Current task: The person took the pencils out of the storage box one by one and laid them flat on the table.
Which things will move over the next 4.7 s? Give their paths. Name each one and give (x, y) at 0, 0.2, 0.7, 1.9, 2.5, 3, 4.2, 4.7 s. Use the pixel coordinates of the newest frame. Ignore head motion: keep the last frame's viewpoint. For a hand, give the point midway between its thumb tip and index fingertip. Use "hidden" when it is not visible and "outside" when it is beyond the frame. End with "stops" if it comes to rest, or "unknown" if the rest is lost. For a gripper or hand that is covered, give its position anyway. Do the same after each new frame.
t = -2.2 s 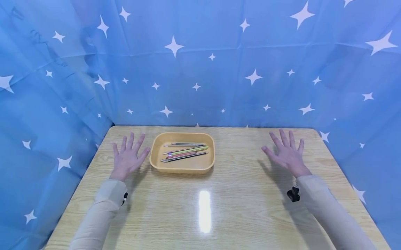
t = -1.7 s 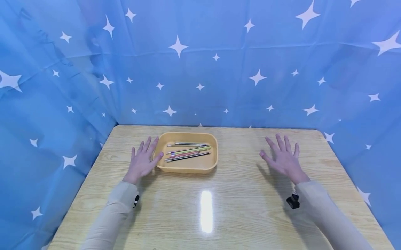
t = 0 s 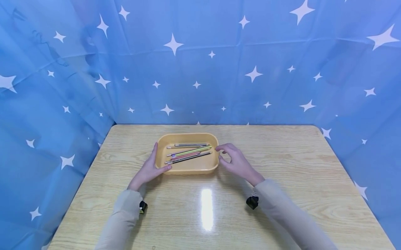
natural wood pencil: hidden hidden hidden (185, 161) (189, 163) (190, 164) (192, 150) (229, 143)
right hand: (222, 153) (216, 155) (201, 158) (191, 160) (193, 163) (194, 164) (198, 153) (234, 143)

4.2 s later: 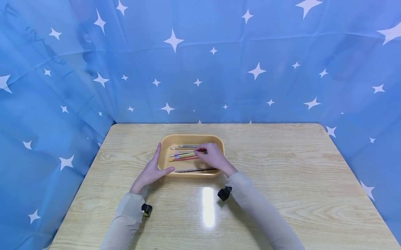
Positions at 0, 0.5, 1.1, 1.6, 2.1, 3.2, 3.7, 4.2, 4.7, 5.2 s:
natural wood pencil: (193, 150) (231, 143) (270, 157) (268, 164) (271, 162) stops
black pencil: (196, 170) (196, 170) (196, 170) (196, 170) (196, 170) (196, 170) (196, 170) (196, 170) (196, 170) (194, 179)
right hand: (200, 153) (237, 143) (278, 157) (279, 168) (279, 166) (269, 157) (226, 161) (207, 166) (199, 168) (203, 171)

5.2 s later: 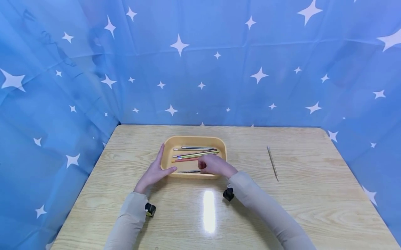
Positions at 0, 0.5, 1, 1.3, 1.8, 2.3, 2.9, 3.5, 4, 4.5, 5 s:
black pencil: (198, 172) (197, 170) (196, 167) (195, 166) (193, 156) (202, 150) (226, 149) (256, 155) (277, 160) (279, 162) (278, 164)
right hand: (205, 172) (204, 169) (201, 168) (201, 167) (202, 158) (212, 154) (235, 155) (265, 159) (282, 160) (285, 162) (284, 163)

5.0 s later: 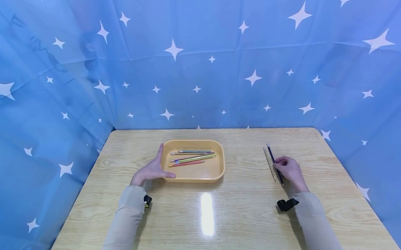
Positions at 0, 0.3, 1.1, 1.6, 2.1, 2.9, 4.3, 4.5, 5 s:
right hand: (280, 163) (280, 163) (251, 158) (230, 151) (215, 153) (200, 159) (198, 166) stops

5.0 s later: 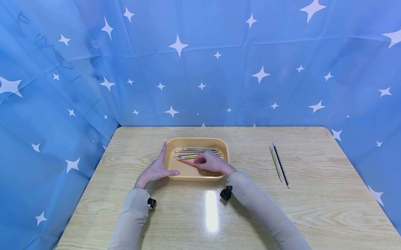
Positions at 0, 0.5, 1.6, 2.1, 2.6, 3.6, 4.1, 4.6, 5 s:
red pencil: (192, 165) (198, 152) (257, 150) (266, 158) (269, 160) stops
right hand: (200, 166) (207, 156) (265, 155) (273, 161) (276, 165) (263, 163) (243, 160) (228, 154) (217, 156)

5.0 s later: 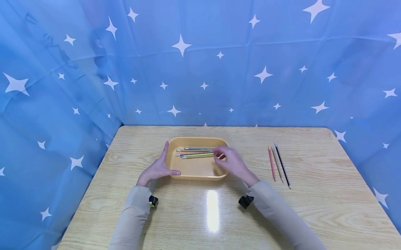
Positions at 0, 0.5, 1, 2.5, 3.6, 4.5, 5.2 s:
yellow-green pencil with pale blue eraser: (202, 156) (202, 156) (202, 156) (200, 160) (205, 148) (235, 150) (257, 161)
right hand: (219, 156) (209, 158) (204, 158) (205, 161) (214, 150) (242, 152) (264, 161)

